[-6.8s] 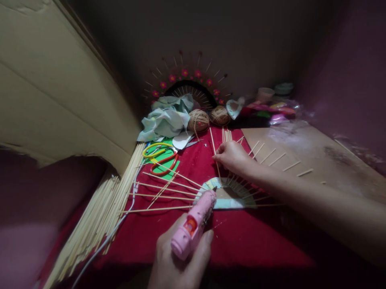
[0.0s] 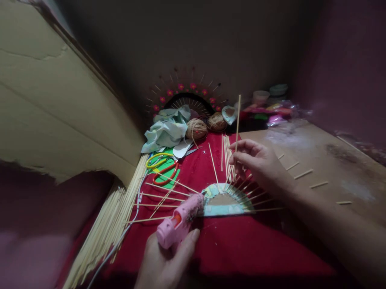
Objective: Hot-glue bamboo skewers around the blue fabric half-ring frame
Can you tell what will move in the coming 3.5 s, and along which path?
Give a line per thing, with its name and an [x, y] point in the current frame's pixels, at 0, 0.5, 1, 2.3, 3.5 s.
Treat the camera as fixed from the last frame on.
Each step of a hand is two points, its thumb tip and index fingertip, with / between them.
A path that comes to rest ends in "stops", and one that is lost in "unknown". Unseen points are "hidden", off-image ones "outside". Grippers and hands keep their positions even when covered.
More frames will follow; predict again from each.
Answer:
pink hot glue gun: [180, 220] [187, 219] [189, 221] [186, 220] [184, 218]
left hand: [199, 226]/[197, 221] [205, 225]/[206, 205] [208, 227]/[208, 207] [203, 225]/[201, 214] [202, 223]/[197, 212]

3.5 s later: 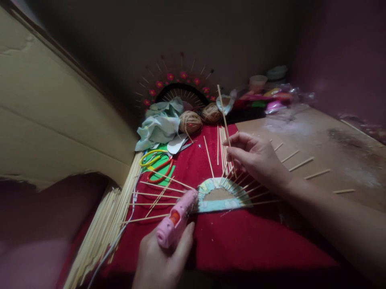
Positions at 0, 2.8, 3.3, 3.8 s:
pink hot glue gun: [177, 218] hidden hidden [165, 239]
bamboo skewer: [226, 129] [183, 168] [182, 169] [179, 171]
right hand: [226, 150]/[226, 147] [193, 174]/[191, 180] stops

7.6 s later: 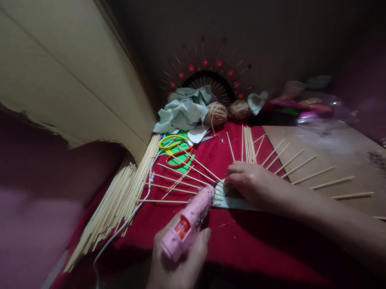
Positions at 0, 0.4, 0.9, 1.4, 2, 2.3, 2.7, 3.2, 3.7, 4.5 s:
pink hot glue gun: [189, 222] [189, 222] [191, 215] [192, 208] outside [365, 123] [365, 124] [341, 137] [332, 155] [280, 185]
bamboo skewer: hidden hidden hidden hidden hidden hidden hidden [225, 131] [219, 121] [211, 172]
left hand: [210, 222]/[211, 230] [209, 223]/[212, 220] unknown
right hand: [231, 184]/[231, 193] [236, 178]/[234, 186] [253, 165]/[254, 178] [263, 234]/[257, 226] [335, 133]/[327, 136] [313, 138]/[321, 161] [319, 142]/[331, 161] [306, 154]/[318, 167] [296, 172]/[286, 166] [267, 202]/[247, 175]

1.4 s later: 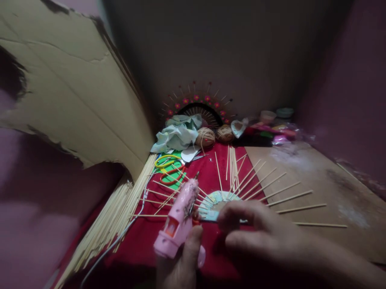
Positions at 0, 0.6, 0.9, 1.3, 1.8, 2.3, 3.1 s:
pink hot glue gun: [179, 218] [308, 137] [295, 150] [296, 151] [283, 160] [277, 173] [248, 197]
bamboo skewer: hidden hidden hidden hidden [212, 152] [205, 145] [200, 188]
left hand: [198, 220]/[200, 240] [223, 169]/[222, 171] [232, 160]/[227, 159] [237, 157]/[233, 153] [218, 150]/[216, 154] [194, 152]/[195, 154] [190, 178]/[187, 180]
right hand: [231, 236]/[228, 231] [272, 158]/[271, 160] [266, 161]/[275, 177] [270, 163]/[281, 177] [262, 172]/[273, 182] [256, 186]/[251, 181] [239, 212]/[226, 190]

